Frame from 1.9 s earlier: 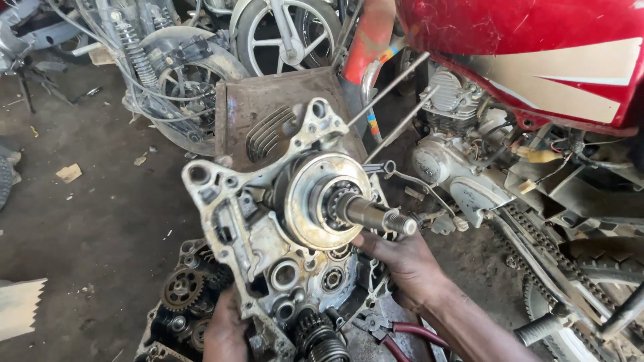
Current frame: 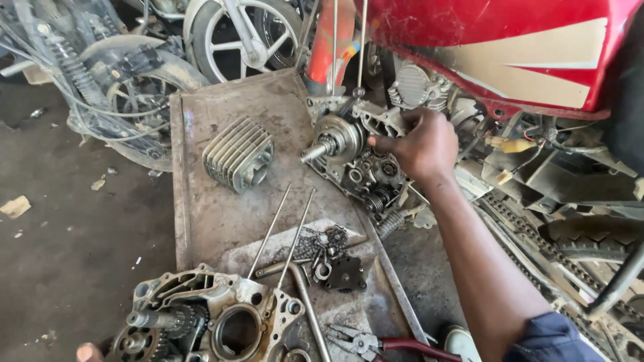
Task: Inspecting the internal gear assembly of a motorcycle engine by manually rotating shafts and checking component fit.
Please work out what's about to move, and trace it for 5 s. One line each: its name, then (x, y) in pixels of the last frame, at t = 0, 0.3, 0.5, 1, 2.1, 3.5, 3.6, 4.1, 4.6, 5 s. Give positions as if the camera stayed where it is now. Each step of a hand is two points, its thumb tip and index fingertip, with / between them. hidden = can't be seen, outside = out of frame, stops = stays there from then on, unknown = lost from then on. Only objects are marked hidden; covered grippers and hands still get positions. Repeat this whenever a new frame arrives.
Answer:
crankcase half with transmission gears: hidden hidden hidden (215, 318) (203, 330) (197, 355) (197, 356) (202, 357) stops
L-shaped socket wrench: (307, 307) (307, 307) (307, 307) (307, 307) (307, 307) (302, 332) (306, 336) outside outside outside
right hand: (372, 145)/(400, 126) (384, 128)/(401, 115) (396, 126)/(407, 113) (392, 124)/(397, 119) (400, 128)/(409, 118) (321, 305)/(308, 294) (321, 302)/(309, 301) (318, 349)/(313, 327) (327, 340)/(316, 324) (282, 289)/(277, 280)

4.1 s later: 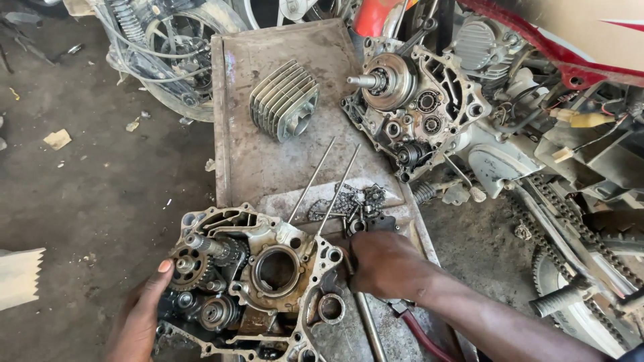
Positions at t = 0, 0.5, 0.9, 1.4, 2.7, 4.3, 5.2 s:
crankcase half with transmission gears: (250, 284) (249, 287) (251, 285) (246, 243) (274, 233) (294, 229) (276, 263)
L-shaped socket wrench: (362, 307) (372, 319) (366, 312) stops
left hand: (168, 254)/(170, 261) (167, 262)/(174, 254) (165, 260)/(165, 261) (167, 229)/(182, 244) (220, 244)/(229, 241) (220, 242)/(213, 237) unknown
right hand: (361, 291)/(355, 272) (369, 285)/(357, 270) (334, 230)/(324, 223) (305, 199)/(299, 182) (277, 249)/(288, 225) (333, 198)/(370, 162) (309, 198)/(311, 163)

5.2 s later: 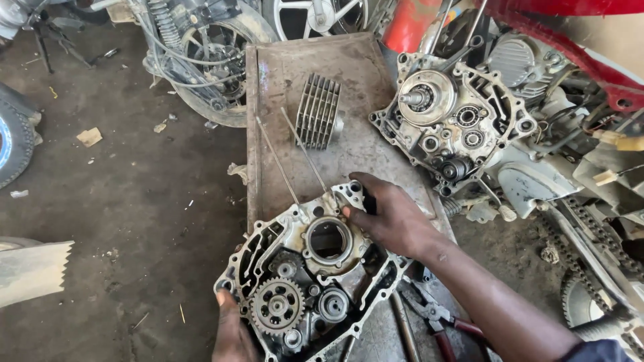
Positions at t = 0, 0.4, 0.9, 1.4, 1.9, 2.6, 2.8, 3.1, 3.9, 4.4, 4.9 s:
dark metal oil pump: hidden (434, 266) (430, 257) (402, 234) (412, 237) stops
right hand: (346, 213)/(347, 178) (396, 210)/(399, 194) (421, 263)/(413, 211) (377, 239)/(368, 233) (315, 328)/(327, 294) (326, 334)/(323, 290) (318, 329)/(333, 293) (319, 326)/(326, 290) (316, 332)/(302, 287) (293, 303)/(297, 297) (301, 304)/(290, 298)

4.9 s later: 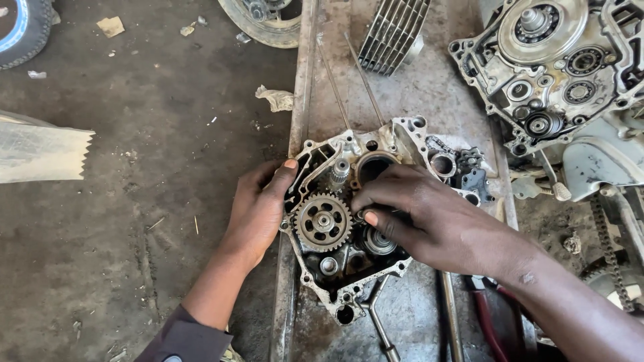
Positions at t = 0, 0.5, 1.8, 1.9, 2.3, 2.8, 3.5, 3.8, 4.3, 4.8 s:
crankcase half with transmission gears: (366, 213) (364, 213) (349, 188) (349, 178) stops
left hand: (293, 161)/(299, 179) (292, 161)/(301, 175) (277, 167)/(272, 156) (278, 157)/(268, 144) (283, 155)/(280, 163) (270, 167)/(276, 175) (273, 154)/(262, 179) (269, 150)/(269, 171) (270, 150)/(282, 158) (271, 150)/(281, 160)
right hand: (366, 223)/(349, 216) (360, 263)/(394, 223) (422, 160)/(415, 144) (418, 154)/(413, 134) (427, 204)/(406, 157) (394, 212)/(363, 185) (390, 219)/(372, 183) (375, 230)/(378, 186) (373, 216)/(361, 180) (380, 192)/(360, 185)

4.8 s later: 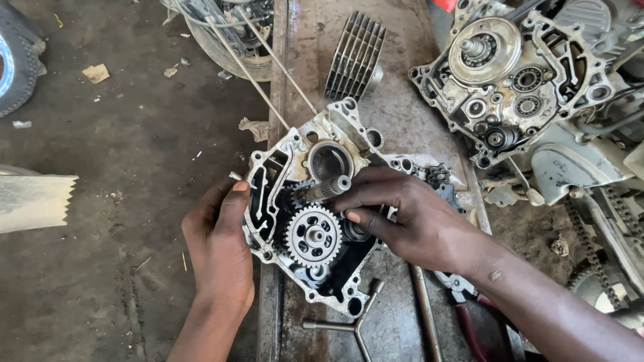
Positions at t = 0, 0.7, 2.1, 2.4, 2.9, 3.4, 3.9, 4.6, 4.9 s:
left hand: (242, 186)/(253, 194) (245, 190)/(239, 216) (245, 192)/(238, 218) (244, 192)/(230, 222) (243, 192)/(248, 206) (263, 189)/(263, 210) (266, 186)/(263, 210) (264, 188)/(251, 219) (265, 188)/(251, 219)
right hand: (346, 217)/(328, 212) (356, 233)/(334, 206) (348, 245)/(330, 206) (348, 243)/(333, 210) (350, 240)/(332, 212) (360, 239)/(346, 223) (360, 242)/(335, 207) (352, 256)/(345, 213) (366, 258)/(345, 201)

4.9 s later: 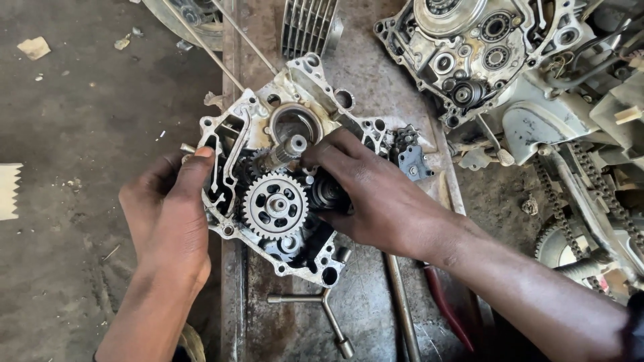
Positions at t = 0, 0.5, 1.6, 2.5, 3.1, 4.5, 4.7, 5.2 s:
left hand: (208, 151)/(191, 186) (209, 151)/(208, 175) (208, 152)/(198, 186) (210, 156)/(213, 164) (209, 154)/(205, 166) (203, 155)/(204, 151) (204, 159)/(207, 152) (194, 159)/(186, 147)
right hand: (326, 222)/(300, 162) (323, 215)/(296, 174) (328, 210)/(297, 165) (305, 182)/(282, 178) (298, 184)/(281, 175) (303, 177)/(285, 164) (322, 177)/(296, 159) (296, 212)/(295, 169)

